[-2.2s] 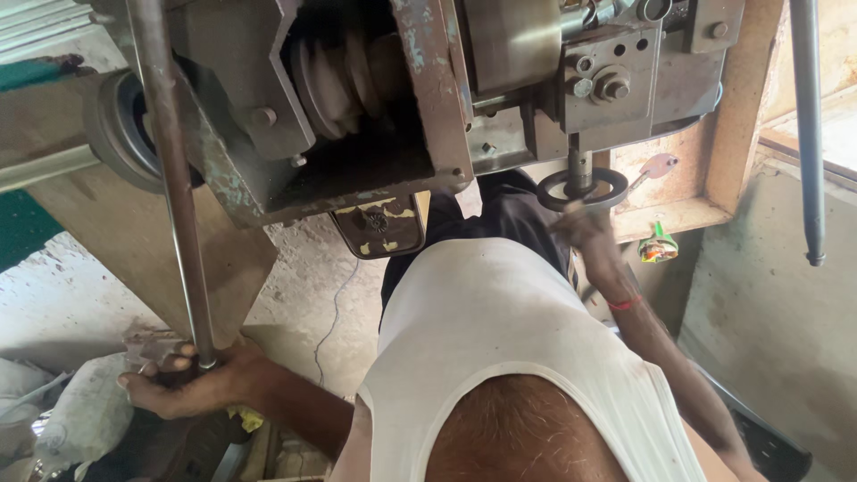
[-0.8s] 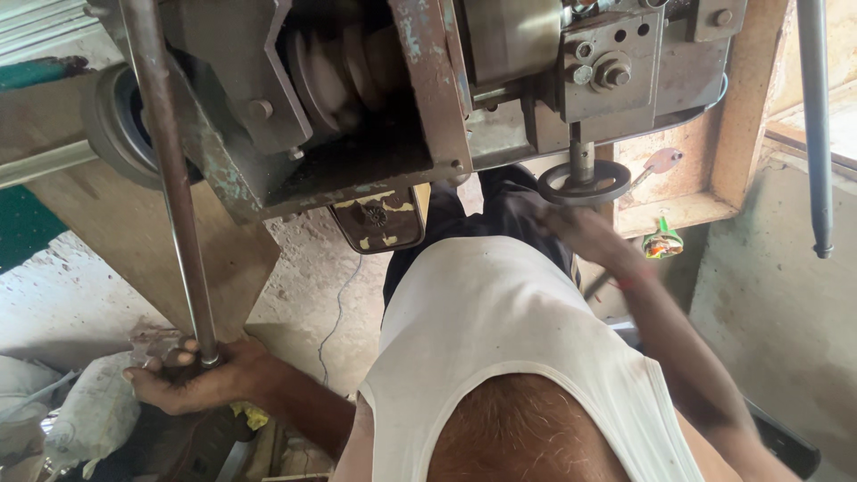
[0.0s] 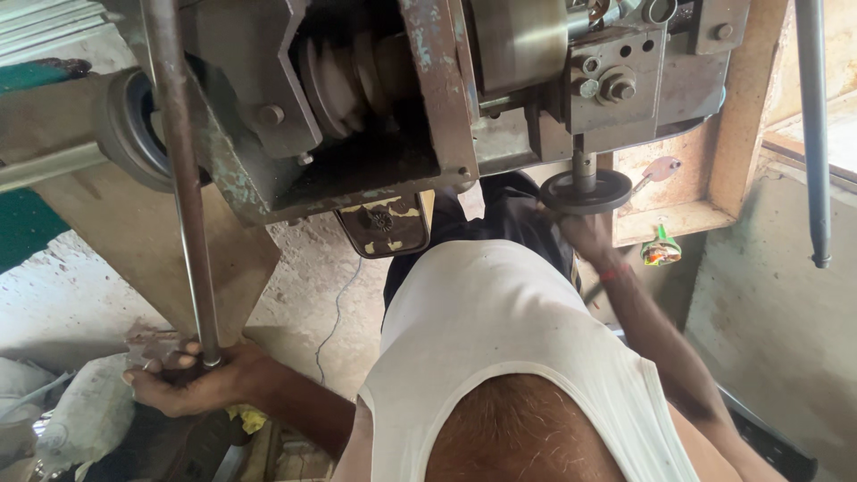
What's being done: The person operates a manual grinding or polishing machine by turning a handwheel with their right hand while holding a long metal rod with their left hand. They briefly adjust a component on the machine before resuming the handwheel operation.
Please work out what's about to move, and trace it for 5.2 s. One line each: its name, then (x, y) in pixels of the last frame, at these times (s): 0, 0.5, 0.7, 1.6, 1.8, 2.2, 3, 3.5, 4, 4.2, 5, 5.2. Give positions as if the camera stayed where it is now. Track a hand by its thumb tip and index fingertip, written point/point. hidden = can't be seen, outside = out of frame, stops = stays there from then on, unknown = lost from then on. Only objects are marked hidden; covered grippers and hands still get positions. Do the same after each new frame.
left hand: (182, 346)/(134, 370) (158, 370)/(129, 367) (189, 339)/(132, 378) (187, 337)/(137, 380) (192, 347)/(142, 382) (195, 330)/(132, 378) (134, 386)/(150, 368) (188, 348)/(147, 369) (165, 354)/(138, 371) (195, 345)/(149, 377) (170, 351)/(144, 371) (132, 381)/(156, 370)
right hand: (560, 201)/(555, 195) (651, 171)/(602, 177) (653, 171)/(604, 178) (561, 218)/(556, 221) (572, 202)/(572, 182) (595, 209)/(585, 197) (653, 171)/(604, 173) (628, 183)/(596, 191) (573, 212)/(567, 213) (559, 203)/(557, 185) (597, 195)/(572, 204) (651, 175)/(606, 176)

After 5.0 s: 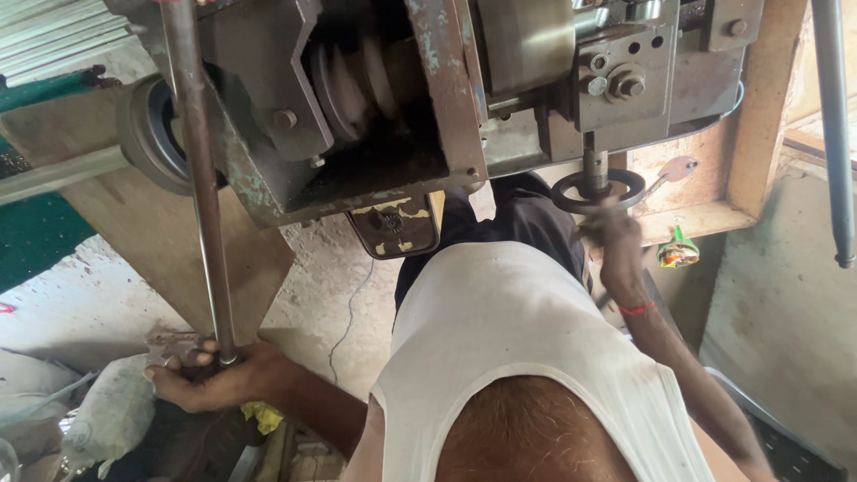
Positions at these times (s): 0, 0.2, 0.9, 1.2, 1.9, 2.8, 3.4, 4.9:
left hand: (187, 348)/(163, 367) (152, 376)/(174, 367) (161, 384)/(160, 360) (205, 336)/(154, 376) (201, 333)/(155, 371) (204, 343)/(159, 367) (208, 336)/(162, 371) (207, 333)/(159, 375)
right hand: (607, 199)/(583, 209) (662, 179)/(616, 180) (643, 188)/(607, 204) (596, 188)/(591, 194) (565, 208)/(562, 192) (665, 178)/(616, 180) (637, 188)/(606, 190) (578, 203)/(565, 213)

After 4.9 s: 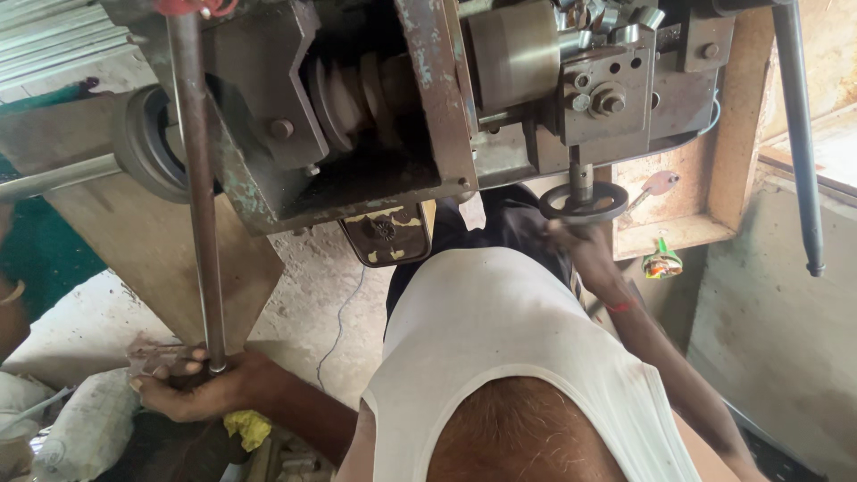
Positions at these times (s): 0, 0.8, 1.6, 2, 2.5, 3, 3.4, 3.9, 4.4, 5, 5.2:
left hand: (197, 338)/(146, 382) (167, 377)/(143, 368) (188, 357)/(149, 380) (201, 348)/(149, 382) (147, 386)/(164, 367) (197, 347)/(151, 374) (146, 386)/(172, 371) (197, 342)/(151, 381) (215, 332)/(158, 382) (200, 345)/(144, 380) (149, 390)/(160, 369)
right hand: (566, 211)/(553, 221) (653, 179)/(604, 189) (575, 219)/(556, 233) (557, 213)/(554, 206) (572, 213)/(557, 220) (656, 184)/(605, 200) (621, 201)/(596, 204) (599, 222)/(584, 226) (555, 218)/(556, 206) (601, 206)/(577, 215) (642, 190)/(599, 188)

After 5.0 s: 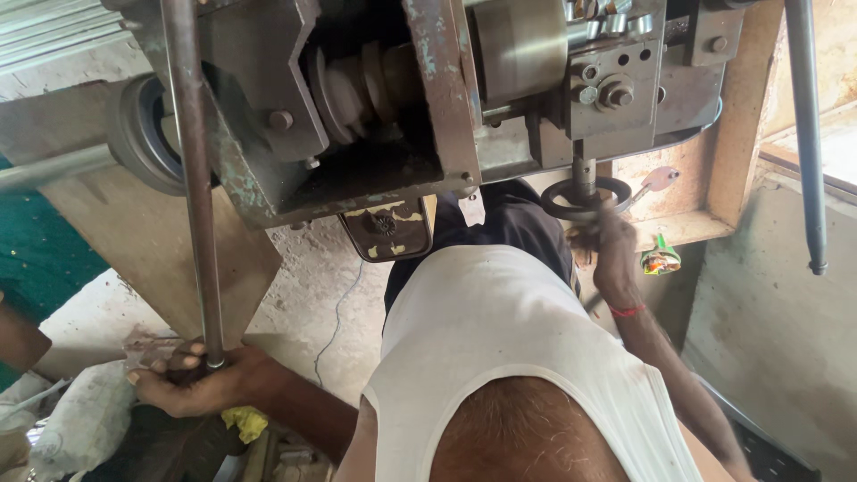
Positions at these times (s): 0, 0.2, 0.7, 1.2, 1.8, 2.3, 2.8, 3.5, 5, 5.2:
left hand: (196, 337)/(139, 372) (144, 382)/(155, 361) (136, 383)/(167, 368) (145, 384)/(171, 362) (166, 364)/(167, 367) (157, 368)/(154, 366) (183, 348)/(136, 367) (204, 329)/(143, 370) (168, 368)/(148, 366) (157, 366)/(154, 362)
right hand: (603, 203)/(579, 211) (646, 187)/(602, 185) (655, 182)/(607, 186) (580, 206)/(581, 196) (569, 218)/(568, 197) (558, 212)/(557, 206) (655, 185)/(608, 183) (555, 208)/(555, 200) (640, 195)/(597, 193) (652, 187)/(605, 201)

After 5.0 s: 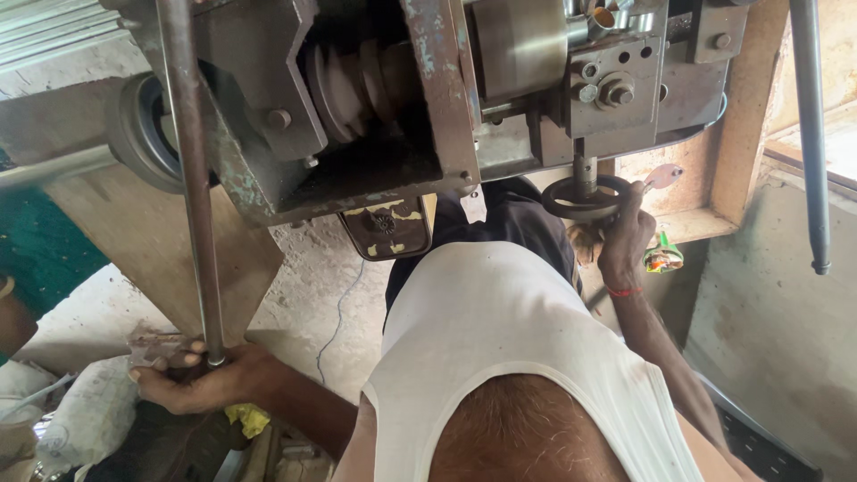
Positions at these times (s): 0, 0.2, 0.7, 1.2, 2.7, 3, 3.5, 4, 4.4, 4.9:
left hand: (170, 368)/(150, 366) (160, 365)/(156, 362) (194, 337)/(148, 369) (181, 350)/(140, 366) (195, 335)/(144, 375) (180, 360)/(147, 365) (195, 333)/(144, 370) (207, 339)/(160, 374) (190, 340)/(144, 376) (162, 376)/(158, 364)
right hand: (643, 190)/(599, 188) (655, 181)/(607, 196) (644, 188)/(603, 201) (604, 219)/(593, 224) (655, 179)/(608, 186) (658, 177)/(609, 190) (584, 204)/(586, 194) (581, 209)/(571, 197) (596, 209)/(590, 196) (650, 183)/(605, 184)

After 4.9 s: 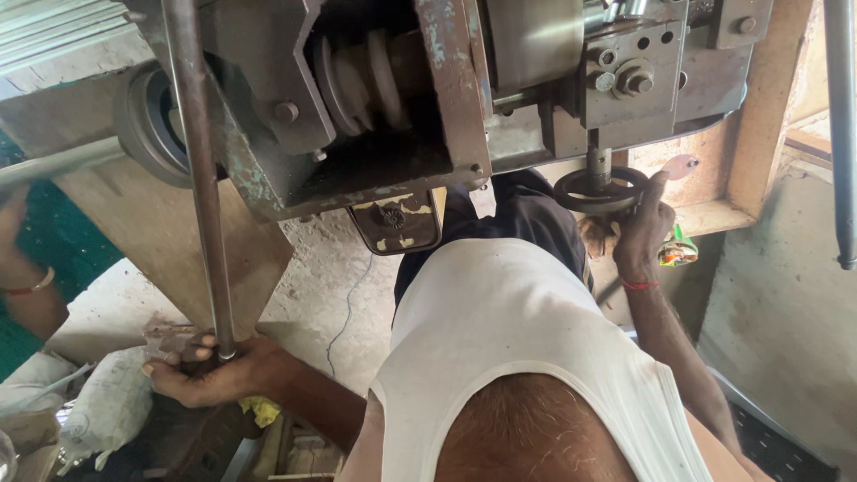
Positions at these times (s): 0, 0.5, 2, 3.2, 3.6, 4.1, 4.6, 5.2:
long steel lever rod: (204, 177) (205, 176) (203, 175) (203, 180) (196, 179) (206, 173) (229, 179) (226, 178)
left hand: (169, 368)/(165, 356) (197, 333)/(151, 364) (197, 343)/(157, 365) (172, 359)/(174, 364) (200, 332)/(153, 364) (210, 327)/(158, 367) (241, 334)/(193, 361) (227, 340)/(186, 365)
right hand: (665, 177)/(617, 177) (677, 166)/(623, 184) (599, 193)/(596, 179) (572, 201)/(568, 210) (594, 218)/(582, 219) (552, 203)/(557, 194) (569, 196)/(571, 187) (550, 195)/(562, 202)

